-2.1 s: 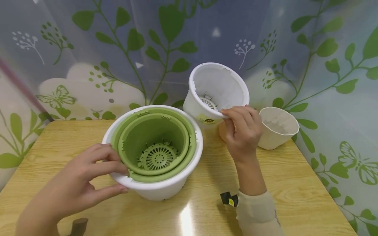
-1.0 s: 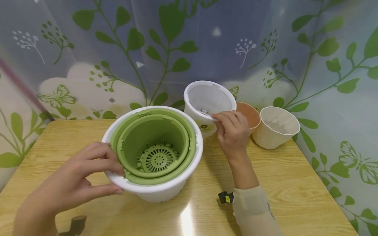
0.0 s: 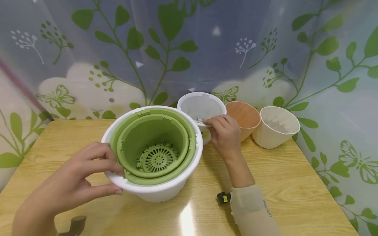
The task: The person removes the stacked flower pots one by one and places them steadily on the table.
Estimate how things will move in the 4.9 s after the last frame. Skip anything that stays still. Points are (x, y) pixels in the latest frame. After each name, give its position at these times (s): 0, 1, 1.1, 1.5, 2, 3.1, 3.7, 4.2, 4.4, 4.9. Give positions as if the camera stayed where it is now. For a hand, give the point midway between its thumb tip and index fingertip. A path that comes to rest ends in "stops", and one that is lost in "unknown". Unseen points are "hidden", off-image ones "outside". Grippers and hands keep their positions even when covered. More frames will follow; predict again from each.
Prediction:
right hand: (205, 123) (204, 126) (205, 126) (203, 128) (199, 123) (160, 178) (161, 177) (161, 174) (163, 171) (166, 165)

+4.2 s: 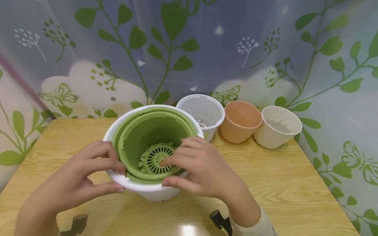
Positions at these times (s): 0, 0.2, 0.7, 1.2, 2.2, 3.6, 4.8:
small green flower pot: (155, 146) (155, 145) (155, 143) (158, 143) (159, 139) (159, 135) (176, 115)
right hand: (163, 173) (165, 170) (168, 164) (162, 171) (176, 155) (177, 154) (202, 145)

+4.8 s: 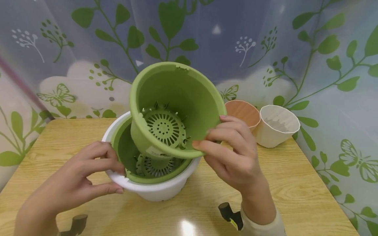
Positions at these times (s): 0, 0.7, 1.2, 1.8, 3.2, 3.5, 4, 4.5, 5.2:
small green flower pot: (173, 114) (189, 100) (214, 94) (240, 106) (244, 126) (260, 126) (247, 134) (234, 145) (231, 149)
right hand: (199, 143) (212, 134) (232, 128) (253, 136) (255, 143) (270, 141) (256, 147) (241, 154) (236, 161)

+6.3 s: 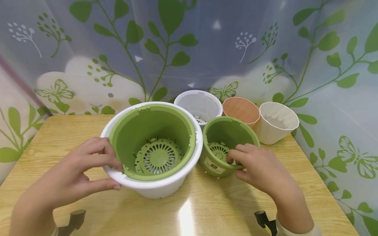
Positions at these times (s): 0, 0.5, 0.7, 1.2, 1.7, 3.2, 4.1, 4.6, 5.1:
left hand: (125, 179) (125, 179) (125, 179) (125, 179) (125, 179) (125, 179) (124, 178) (121, 177) (117, 179)
right hand: (233, 165) (236, 167) (236, 167) (235, 166) (232, 164) (162, 175) (161, 178) stops

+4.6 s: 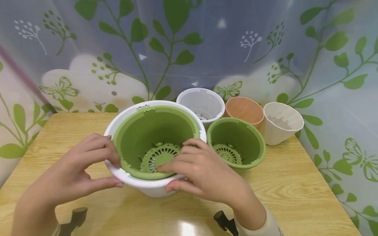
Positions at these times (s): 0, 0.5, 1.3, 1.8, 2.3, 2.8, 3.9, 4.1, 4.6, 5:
large green flower pot: (157, 142) (156, 142) (157, 139) (161, 138) (161, 140) (162, 140) (161, 136) (160, 132) (164, 122) (169, 108)
large white flower pot: (156, 151) (156, 151) (156, 151) (154, 157) (154, 157) (154, 157) (155, 161) stops
right hand: (164, 177) (163, 177) (164, 174) (168, 157) (173, 159) (171, 166) (178, 154) (182, 152) (194, 146) (204, 134)

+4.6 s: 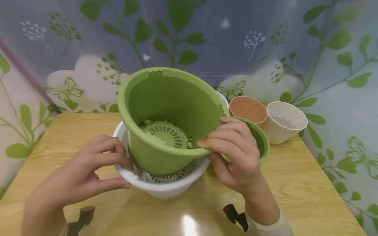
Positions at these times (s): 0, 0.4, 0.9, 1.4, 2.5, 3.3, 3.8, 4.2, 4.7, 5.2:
large green flower pot: (171, 121) (176, 108) (189, 69) (184, 59) (159, 68) (149, 76) (143, 84) (144, 89) (144, 97) (145, 97)
large white flower pot: (162, 159) (163, 159) (161, 152) (161, 156) (153, 161) stops
left hand: (134, 178) (134, 179) (131, 181) (127, 183) (120, 197) stops
right hand: (202, 145) (212, 133) (218, 101) (205, 77) (176, 80) (164, 83) (160, 89) (161, 96) (161, 105) (164, 107)

